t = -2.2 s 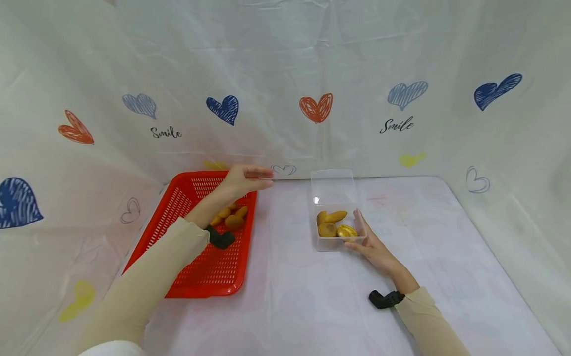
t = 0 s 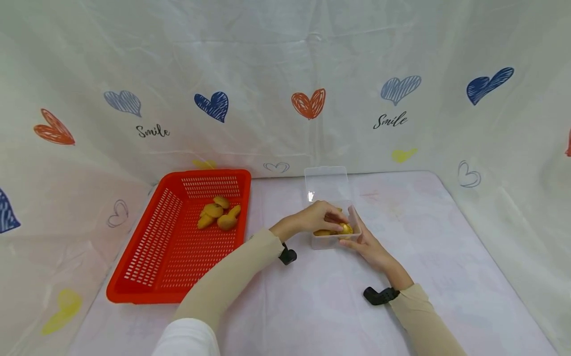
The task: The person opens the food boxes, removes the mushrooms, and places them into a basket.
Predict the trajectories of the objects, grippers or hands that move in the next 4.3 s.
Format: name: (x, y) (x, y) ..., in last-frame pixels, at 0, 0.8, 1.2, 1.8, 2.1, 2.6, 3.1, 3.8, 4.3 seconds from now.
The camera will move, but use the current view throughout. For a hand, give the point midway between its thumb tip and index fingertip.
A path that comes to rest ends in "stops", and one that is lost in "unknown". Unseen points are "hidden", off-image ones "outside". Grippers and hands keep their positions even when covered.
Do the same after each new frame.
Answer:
yellow mushroom with brown cap: (345, 228) (344, 227) (346, 226) (345, 223) (345, 221) (345, 213) (335, 200) (264, 191) (220, 197)
left hand: (344, 229) (344, 228) (343, 224) (341, 218) (341, 217) (338, 206) (325, 191) (249, 182) (206, 190)

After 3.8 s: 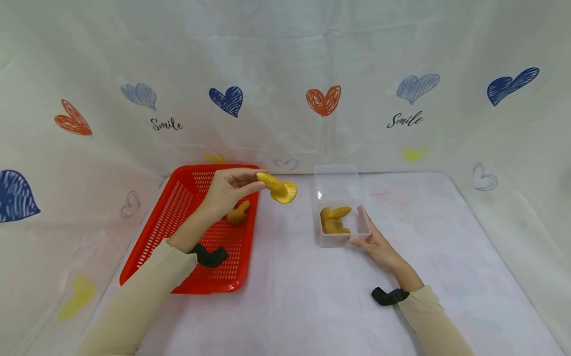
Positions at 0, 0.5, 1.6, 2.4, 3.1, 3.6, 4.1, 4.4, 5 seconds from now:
yellow mushroom with brown cap: (278, 188) (232, 192) (226, 228) stops
left hand: (261, 178) (218, 184) (212, 220) (203, 213) (225, 187) (257, 179) (305, 194) (324, 207) (334, 221)

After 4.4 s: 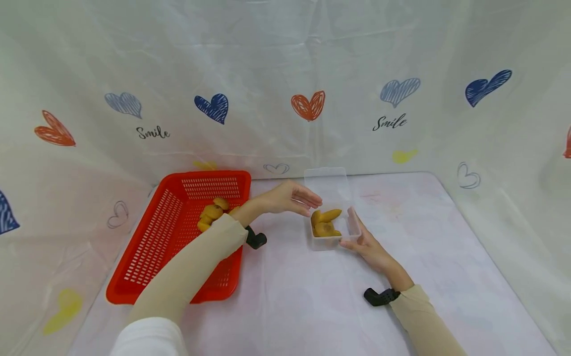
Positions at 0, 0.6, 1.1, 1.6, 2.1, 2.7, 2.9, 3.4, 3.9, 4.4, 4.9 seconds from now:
yellow mushroom with brown cap: (324, 229) (324, 229) (325, 229) (326, 230) (327, 226) (328, 216) (328, 212) (311, 202) (266, 184) (227, 188) (199, 193)
left hand: (313, 210) (323, 224) (325, 231) (326, 233) (329, 230) (330, 213) (329, 208) (309, 193) (261, 177) (220, 182) (191, 188)

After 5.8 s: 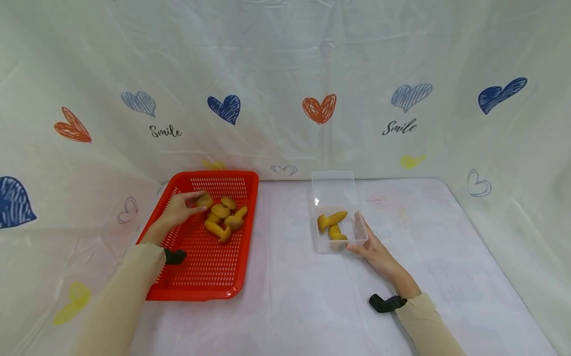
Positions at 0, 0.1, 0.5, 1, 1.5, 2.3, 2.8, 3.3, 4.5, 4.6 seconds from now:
yellow mushroom with brown cap: (336, 234) (336, 234) (336, 234) (336, 234) (336, 234) (336, 234) (336, 234) (341, 236) (350, 228) (350, 227)
left hand: (201, 201) (202, 201) (204, 202) (216, 190) (249, 181) (322, 212) (336, 228) (337, 238) (343, 238) (345, 237)

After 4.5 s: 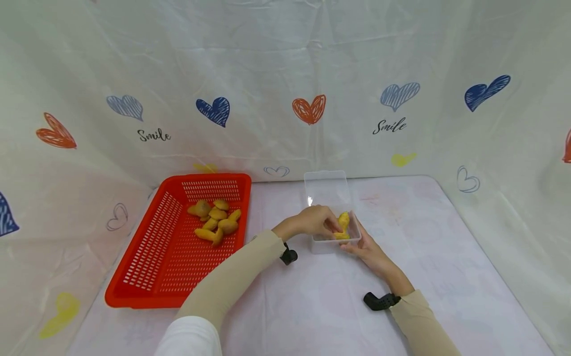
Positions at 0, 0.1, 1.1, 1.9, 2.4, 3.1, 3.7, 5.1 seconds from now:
yellow mushroom with brown cap: (343, 227) (342, 226) (341, 215) (292, 200) (244, 210) (219, 239) (219, 255) (214, 260)
left hand: (337, 238) (338, 236) (334, 223) (283, 208) (232, 220) (204, 250) (205, 261) (207, 236)

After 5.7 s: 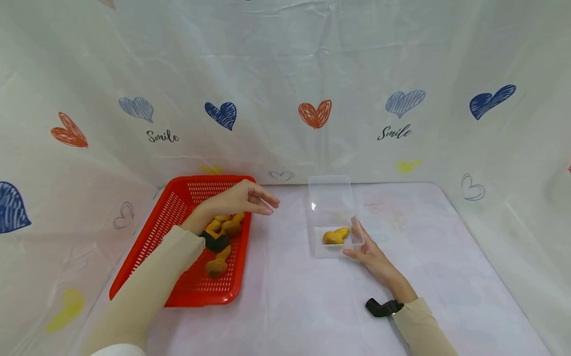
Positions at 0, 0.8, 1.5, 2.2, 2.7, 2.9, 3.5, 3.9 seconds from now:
yellow mushroom with brown cap: (335, 236) (335, 236) (336, 236) (336, 236) (338, 236) (340, 234) (346, 230) (350, 226)
left hand: (271, 211) (322, 213) (336, 234) (335, 238) (335, 241) (337, 242) (341, 235) (344, 232)

